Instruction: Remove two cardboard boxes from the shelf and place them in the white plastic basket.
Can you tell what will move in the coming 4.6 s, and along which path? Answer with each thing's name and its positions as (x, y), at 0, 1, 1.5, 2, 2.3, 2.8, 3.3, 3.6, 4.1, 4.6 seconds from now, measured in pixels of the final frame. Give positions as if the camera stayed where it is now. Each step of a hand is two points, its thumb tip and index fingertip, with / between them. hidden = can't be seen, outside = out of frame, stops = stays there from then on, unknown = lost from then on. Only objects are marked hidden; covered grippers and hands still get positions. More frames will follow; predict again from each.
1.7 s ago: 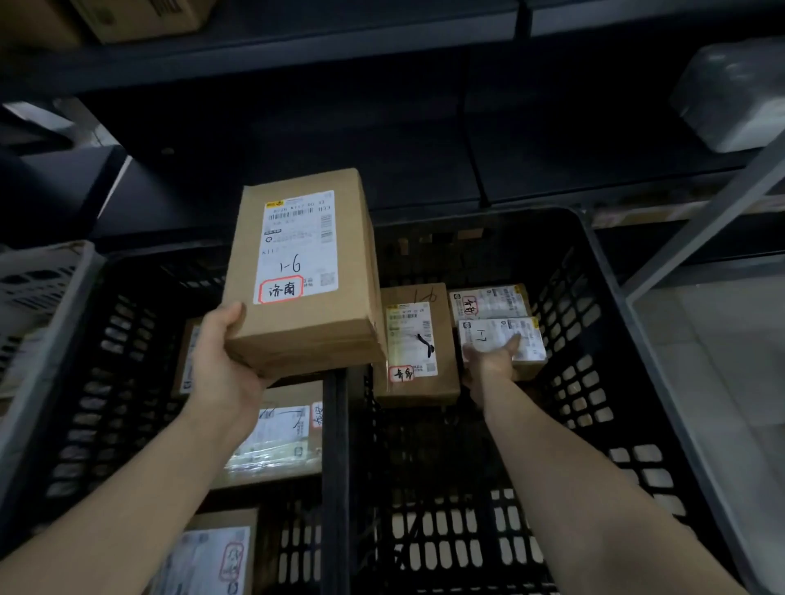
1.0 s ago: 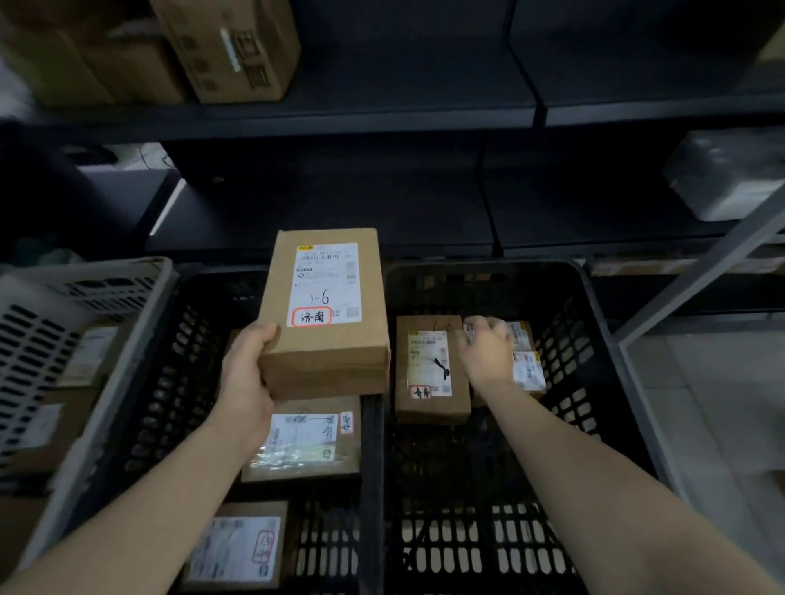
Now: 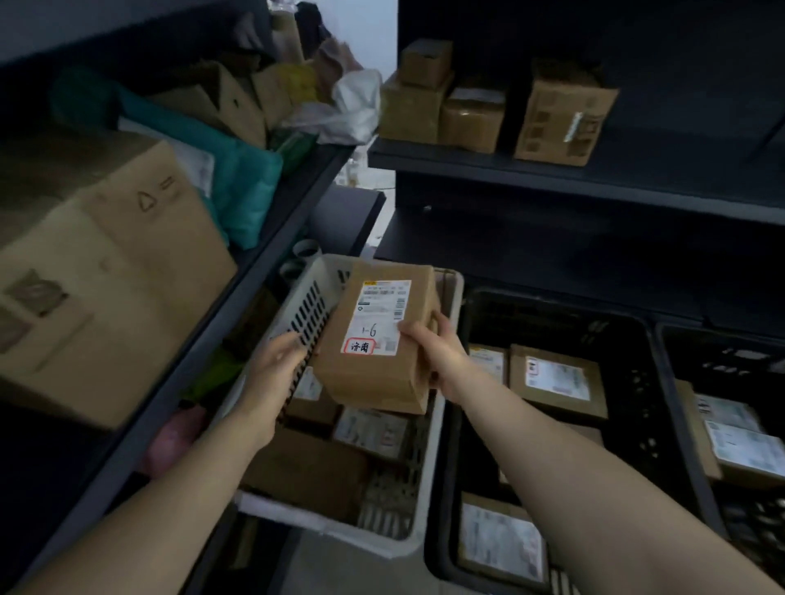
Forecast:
large cardboard box marked 1-6: (380, 334) (335, 361) (346, 364) (371, 429) (379, 444) (372, 389) (356, 344) stops
left hand: (302, 341)/(299, 327) (309, 348)/(324, 369) (322, 374)/(325, 392) (306, 404)/(305, 394) (316, 413)/(317, 411) (315, 403)/(318, 394) (316, 385)/(312, 370) (352, 438)/(354, 431) (362, 483)/(356, 435) (384, 457)/(357, 402)
right hand: (403, 326)/(426, 311) (357, 322)/(355, 338) (356, 344)/(403, 326) (328, 387)/(363, 346) (330, 383)/(387, 358) (346, 355)/(385, 330) (376, 317)/(411, 322) (377, 318)/(405, 323) (376, 323)/(401, 325) (388, 326)/(409, 324)

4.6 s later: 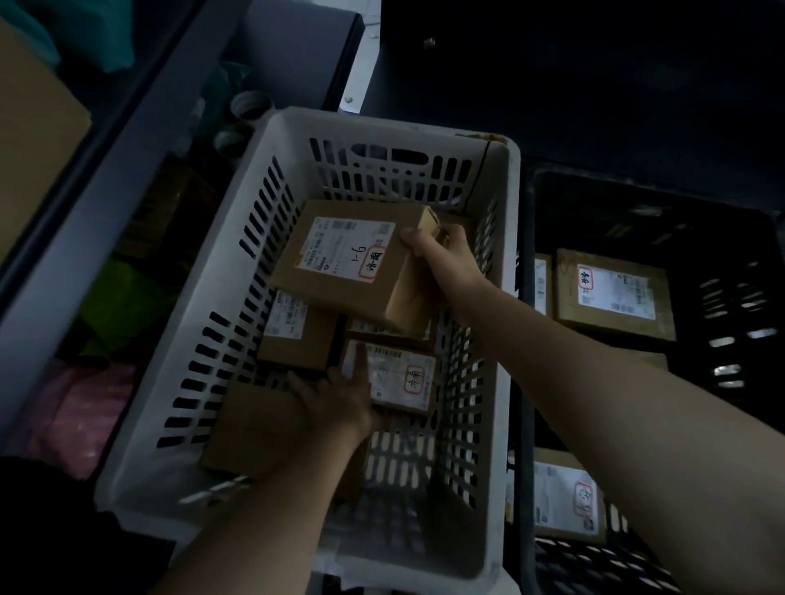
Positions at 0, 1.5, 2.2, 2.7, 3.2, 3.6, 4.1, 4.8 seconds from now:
large cardboard box marked 1-6: (358, 263) (369, 251) (313, 241) stops
flat cardboard box with glossy tape and scribbled label: (644, 361) (644, 361) (644, 361) (644, 361) (644, 361) (644, 361) (644, 361) (621, 393)
left hand: (403, 412)/(357, 339) (324, 378)/(304, 333) (309, 300)/(290, 253) (307, 292)/(293, 251) (397, 312)/(396, 271) (760, 397)/(747, 340) outside/(774, 371) (585, 394)/(561, 353)
right hand: (406, 234)/(432, 227) (400, 226)/(450, 201) (337, 258)/(347, 249) (340, 248)/(349, 247) (474, 312)/(466, 280) outside outside (635, 384)/(639, 368)

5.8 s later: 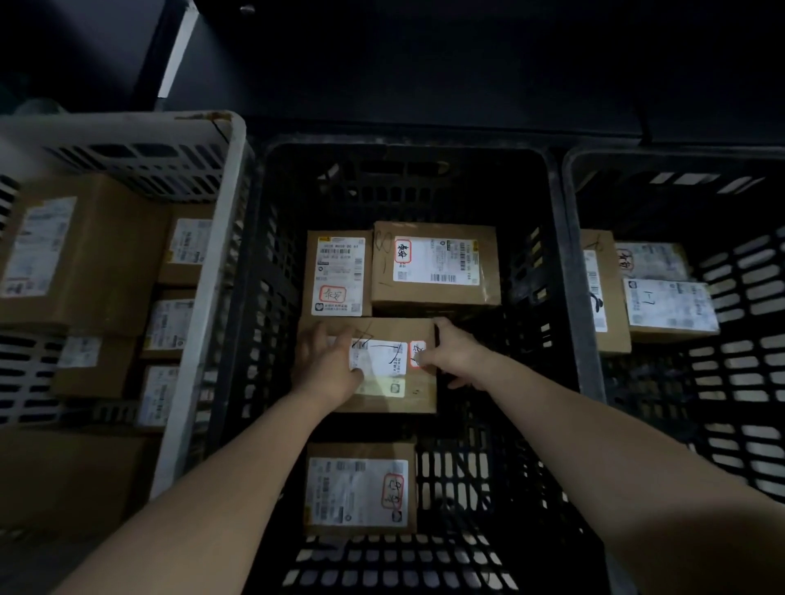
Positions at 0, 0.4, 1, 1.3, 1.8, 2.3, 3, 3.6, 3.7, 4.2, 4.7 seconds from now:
flat cardboard box with glossy tape and scribbled label: (368, 364) (368, 365) (377, 374) (436, 373) (437, 363) (435, 365) (435, 374) stops
small cardboard box with red-circled label: (359, 488) (359, 488) (359, 488) (359, 488) (359, 488) (359, 488) (366, 485) (353, 470) (348, 473) (363, 434) (340, 372)
left hand: (356, 368)/(349, 321) (357, 370)/(353, 331) (356, 378)/(323, 339) (403, 387)/(392, 353) (399, 370)/(394, 332) (359, 379)/(353, 345) (331, 467)/(339, 465) (323, 396)/(311, 376) (327, 397)/(319, 384) (317, 392)/(312, 350) (285, 358)/(325, 398)
right hand: (414, 358)/(426, 325) (418, 351)/(424, 334) (382, 425)/(367, 332) (452, 439)/(412, 346) (443, 419)/(401, 329) (425, 419)/(387, 342) (395, 478)/(409, 446) (374, 489)/(384, 502) (370, 491)/(383, 488) (355, 420)/(371, 371) (298, 363)/(350, 317)

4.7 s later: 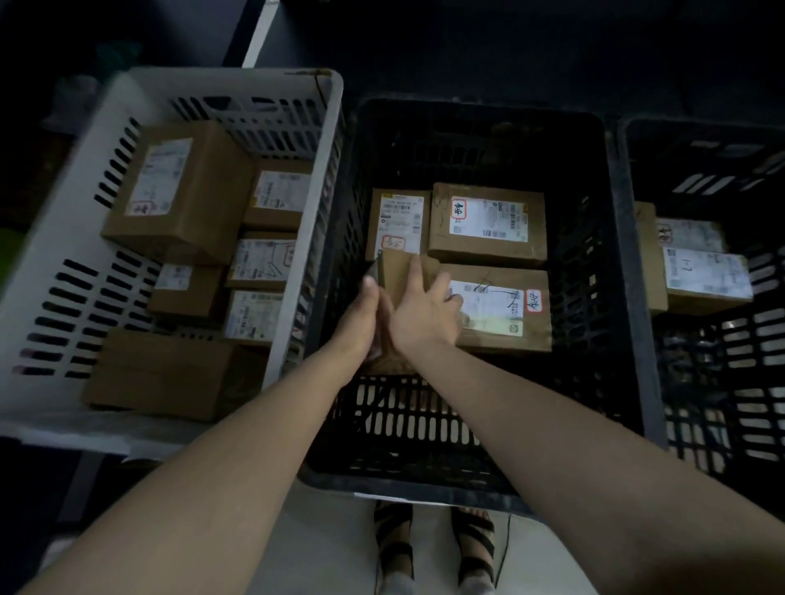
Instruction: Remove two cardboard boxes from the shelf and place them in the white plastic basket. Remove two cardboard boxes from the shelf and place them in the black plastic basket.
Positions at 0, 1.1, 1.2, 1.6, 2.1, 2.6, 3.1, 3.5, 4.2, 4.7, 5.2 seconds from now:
left hand: (369, 272)/(400, 308) (387, 316)/(390, 299) (385, 319)/(385, 295) (265, 405)/(249, 376) unknown
right hand: (375, 283)/(418, 253) (404, 340)/(395, 294) (412, 338)/(403, 299) (330, 362)/(319, 294) unknown

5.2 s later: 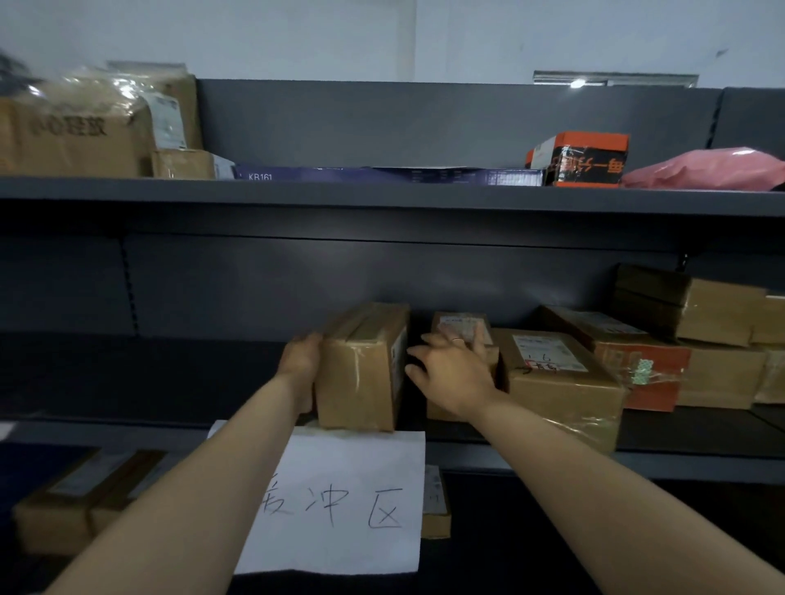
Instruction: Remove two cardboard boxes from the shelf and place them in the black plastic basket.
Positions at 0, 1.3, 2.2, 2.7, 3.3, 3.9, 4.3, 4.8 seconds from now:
wide cardboard box with yellow-tagged label: (363, 366) (354, 380) (463, 424) (762, 401) (620, 371) outside outside hidden
narrow cardboard box with blue-tagged label: (461, 363) (465, 367) (602, 405) outside (724, 382) outside hidden hidden
left hand: (321, 328)/(331, 337) (321, 355)/(340, 369) (396, 430)/(405, 415) (669, 394)/(611, 352) (561, 368)/(542, 351) outside outside unknown
right hand: (407, 359)/(406, 343) (419, 344)/(470, 318) (619, 432)/(652, 341) outside outside/(761, 376) outside unknown

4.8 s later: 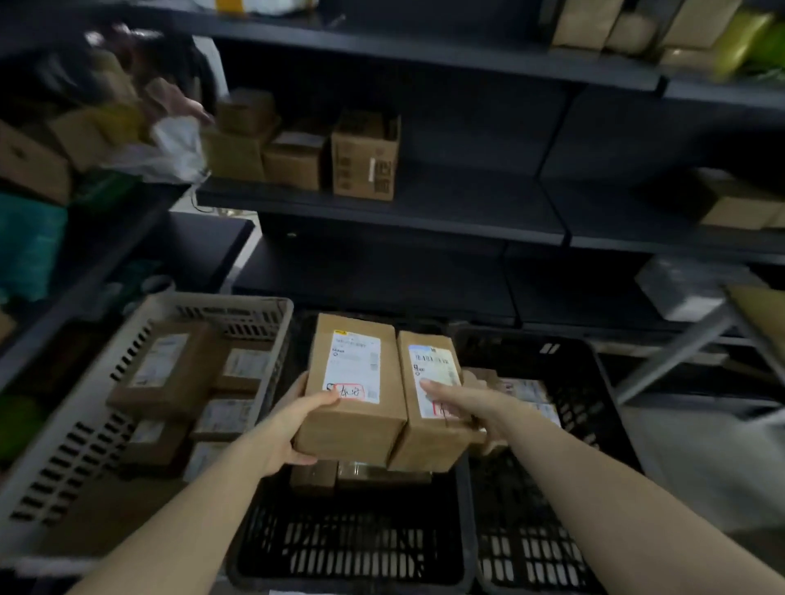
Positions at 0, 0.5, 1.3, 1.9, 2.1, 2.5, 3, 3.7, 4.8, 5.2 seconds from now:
wide cardboard box with yellow-tagged label: (353, 388) (345, 414) (323, 403) (318, 413) (308, 398) (316, 408) (334, 426) (312, 477) (310, 520) (308, 524)
narrow cardboard box with blue-tagged label: (433, 400) (412, 432) (401, 435) (398, 504) (384, 511) (380, 504) (383, 513) (388, 506) stops
left hand: (338, 394)/(321, 376) (333, 426)/(317, 405) (329, 425)/(294, 386) (324, 433)/(287, 395) (315, 428)/(280, 385) (320, 437)/(288, 392) (335, 460)/(305, 413) (313, 419)/(298, 435) (304, 511)/(320, 472) (308, 481)/(312, 462)
right hand: (412, 384)/(446, 392) (375, 426)/(430, 391) (369, 454)/(412, 404) (392, 510)/(373, 452) (391, 515)/(358, 464) (407, 522)/(353, 489) (404, 532)/(364, 489) (346, 449)/(355, 428) (339, 485)/(343, 490) (353, 463)/(354, 459)

